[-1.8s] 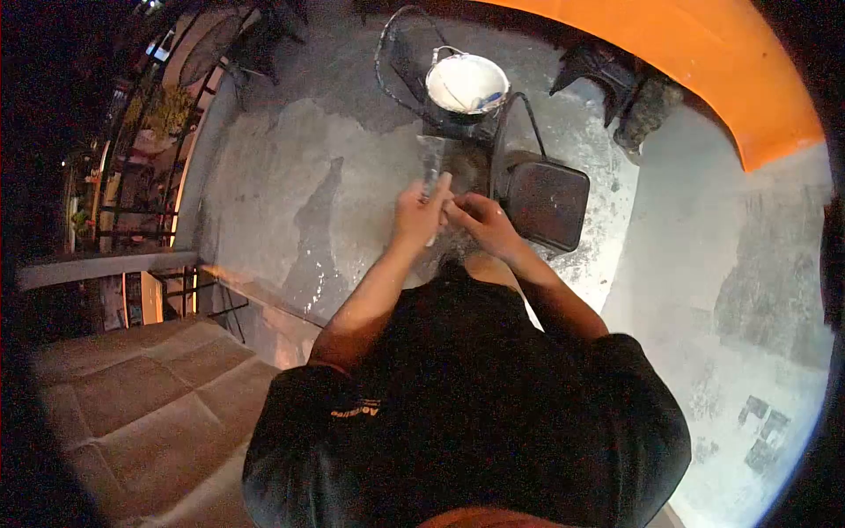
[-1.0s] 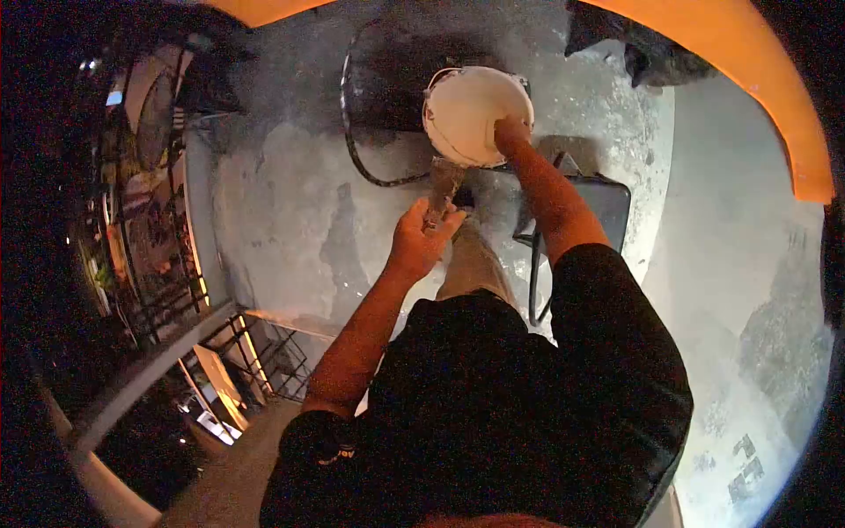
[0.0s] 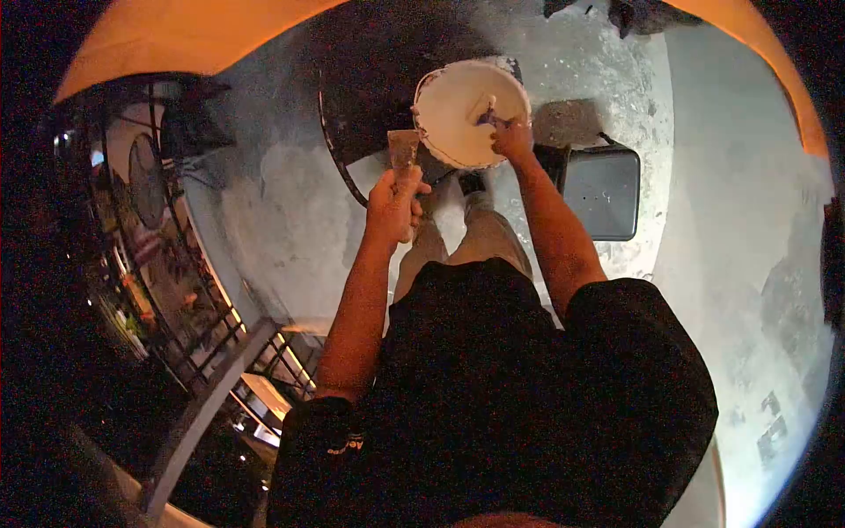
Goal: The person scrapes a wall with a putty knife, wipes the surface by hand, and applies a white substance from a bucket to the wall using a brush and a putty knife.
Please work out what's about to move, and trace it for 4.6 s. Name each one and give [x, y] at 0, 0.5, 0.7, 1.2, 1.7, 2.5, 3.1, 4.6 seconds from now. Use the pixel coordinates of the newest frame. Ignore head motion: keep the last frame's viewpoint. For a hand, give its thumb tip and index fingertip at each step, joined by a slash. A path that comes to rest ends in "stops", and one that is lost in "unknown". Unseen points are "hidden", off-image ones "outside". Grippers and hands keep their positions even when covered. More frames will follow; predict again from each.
narrow metal putty knife: [403, 165] [390, 91] [407, 64] [427, 79] [434, 78] [421, 75] [428, 70] [421, 70]
wide blue-handled paintbrush: [488, 117] [477, 131] [467, 112] [480, 78] [490, 84] [451, 102] [436, 90] [428, 116]
left hand: [417, 171]/[418, 177] [408, 106]/[393, 112] [429, 81]/[408, 79] [435, 88]/[424, 84] [425, 96]/[426, 80] [426, 88]/[417, 83] [431, 80]/[427, 76] [434, 77]/[423, 80]
right hand: [492, 132]/[496, 129] [476, 143]/[471, 148] [475, 123]/[471, 126] [495, 84]/[496, 90] [504, 97]/[503, 99] [455, 116]/[453, 124] [441, 100]/[433, 112] [436, 132]/[438, 133]

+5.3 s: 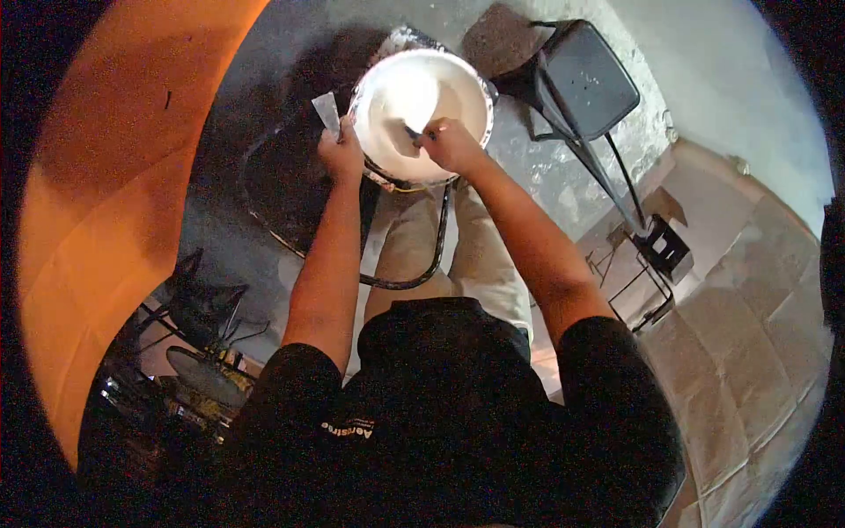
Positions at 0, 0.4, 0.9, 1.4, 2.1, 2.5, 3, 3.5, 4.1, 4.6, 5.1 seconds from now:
narrow metal putty knife: [329, 117] [307, 127] [272, 151] [321, 242] [717, 335] [744, 256] [802, 202] [813, 197] [813, 184] stops
wide blue-handled paintbrush: [408, 135] [448, 138] [438, 159] [557, 242] [729, 368] [759, 316] [819, 256] hidden hidden hidden hidden
white plastic bucket: [421, 119] [418, 117] [416, 96] stops
left hand: [345, 119]/[342, 128] [335, 121]/[326, 132] [298, 143]/[301, 149] [348, 239]/[356, 240] [720, 337]/[702, 341] [751, 253]/[733, 261] [807, 203]/[794, 206] [815, 199]/[806, 203] [815, 187]/[806, 189] [812, 177]/[802, 179] [816, 178]/[807, 181]
right hand: [421, 143]/[427, 143] [459, 164]/[465, 174] [445, 221]/[446, 222] [532, 302]/[530, 297] [708, 382]/[709, 377] [747, 326]/[741, 327] [813, 261]/[809, 254] unknown

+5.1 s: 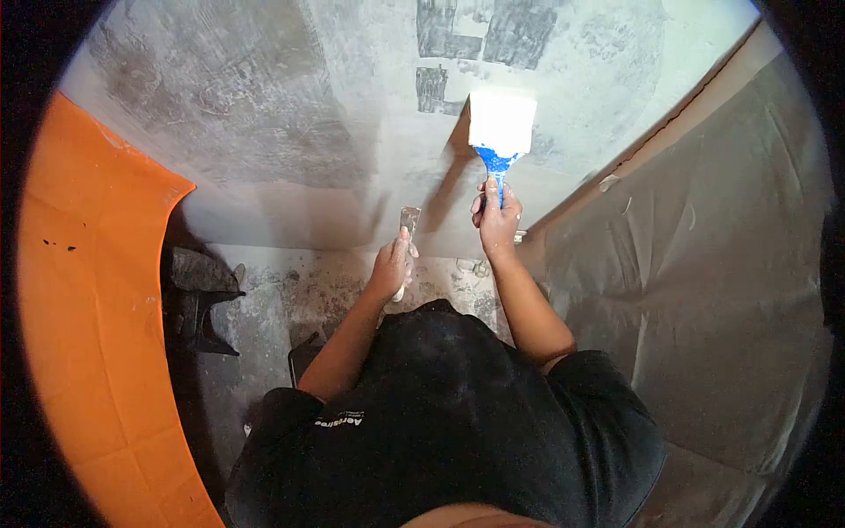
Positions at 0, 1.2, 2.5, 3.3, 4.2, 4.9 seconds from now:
narrow metal putty knife: [408, 234] [410, 232] [408, 238] [405, 238] [403, 245] [422, 246]
wide blue-handled paintbrush: [499, 145] [512, 159] [510, 123] [502, 145] [490, 179] [515, 181]
left hand: [402, 230]/[411, 257] [403, 228]/[414, 255] [401, 236]/[414, 262] [398, 239]/[410, 264] [398, 245]/[408, 272] [417, 246]/[426, 274]
right hand: [490, 181]/[481, 191] [503, 194]/[491, 207] [506, 159]/[490, 174] [498, 177]/[482, 192] [488, 208]/[477, 222] [516, 207]/[502, 222]

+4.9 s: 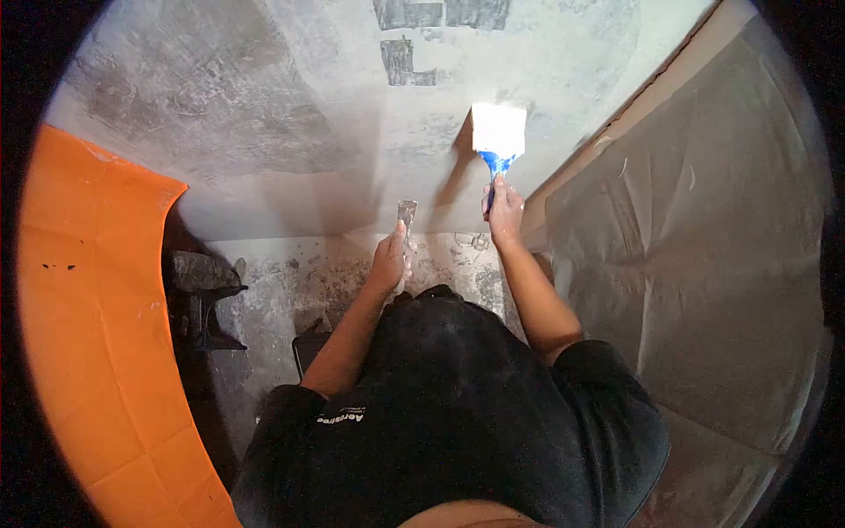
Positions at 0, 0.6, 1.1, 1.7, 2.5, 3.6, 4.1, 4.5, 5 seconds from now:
narrow metal putty knife: [405, 223] [406, 231] [399, 231] [392, 229] [382, 229] [382, 226] [383, 223] [425, 217] [449, 221]
wide blue-handled paintbrush: [498, 149] [495, 121] [479, 114] [473, 122] [465, 121] [467, 132] [473, 170] [527, 125] [536, 139]
left hand: [400, 224]/[412, 251] [401, 232]/[417, 256] [390, 233]/[408, 252] [385, 229]/[402, 254] [375, 230]/[391, 253] [373, 225]/[389, 249] [375, 220]/[390, 247] [419, 214]/[429, 242] [444, 218]/[451, 245]
right hand: [501, 176]/[487, 193] [488, 164]/[483, 164] [478, 156]/[475, 155] [474, 164]/[471, 171] [468, 166]/[462, 174] [465, 173]/[463, 164] [469, 203]/[464, 204] [524, 152]/[505, 166] [543, 159]/[527, 173]

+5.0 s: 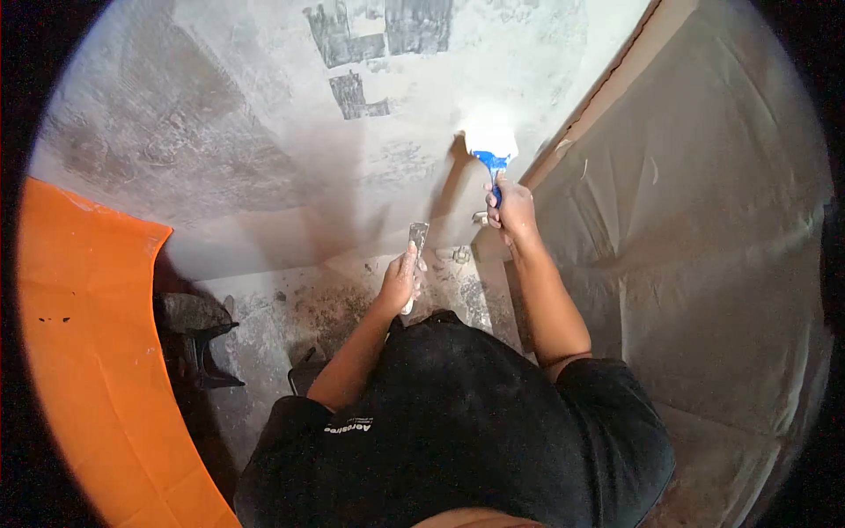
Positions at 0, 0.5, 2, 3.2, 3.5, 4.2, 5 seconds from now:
narrow metal putty knife: [416, 247] [418, 250] [394, 266] [334, 253] [345, 251] [310, 257] [318, 263]
wide blue-handled paintbrush: [492, 154] [487, 136] [444, 229] [407, 230] [387, 218] [368, 181] [360, 205]
left hand: [410, 244]/[421, 270] [411, 248]/[424, 275] [386, 264]/[400, 290] [325, 250]/[344, 272] [337, 251]/[355, 273] [300, 258]/[322, 273] [304, 267]/[333, 283]
right hand: [501, 174]/[487, 190] [492, 166]/[479, 190] [447, 238]/[446, 255] [411, 241]/[406, 260] [391, 237]/[393, 258] [369, 203]/[369, 223] [366, 231]/[370, 250]

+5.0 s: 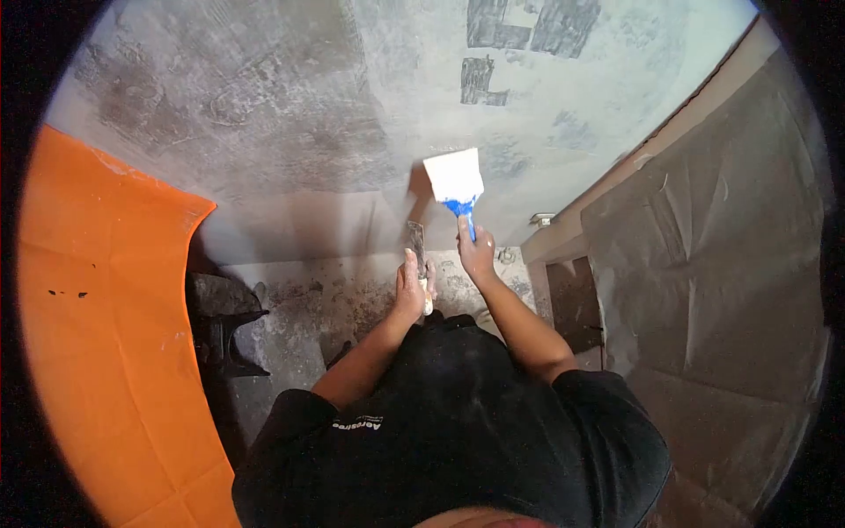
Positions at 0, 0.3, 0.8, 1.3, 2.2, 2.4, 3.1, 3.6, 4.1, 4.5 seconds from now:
narrow metal putty knife: [417, 248] [409, 251] [408, 261] [401, 268] [394, 249] [392, 244] [400, 261] [405, 260] [391, 276] [389, 283]
wide blue-handled paintbrush: [457, 193] [463, 231] [457, 224] [451, 210] [445, 190] [445, 191] [441, 218] [459, 187] [442, 204] [452, 237]
left hand: [402, 251]/[430, 270] [402, 251]/[419, 273] [395, 261]/[421, 280] [389, 268]/[413, 285] [381, 248]/[405, 264] [381, 242]/[404, 260] [388, 259]/[413, 277] [395, 258]/[420, 277] [382, 277]/[405, 293] [379, 282]/[403, 297]
right hand: [463, 220]/[462, 240] [468, 253]/[464, 272] [465, 248]/[474, 255] [458, 228]/[450, 248] [447, 206]/[440, 223] [446, 206]/[439, 224] [444, 238]/[443, 259] [462, 211]/[451, 234] [443, 219]/[439, 235] [454, 254]/[450, 269]

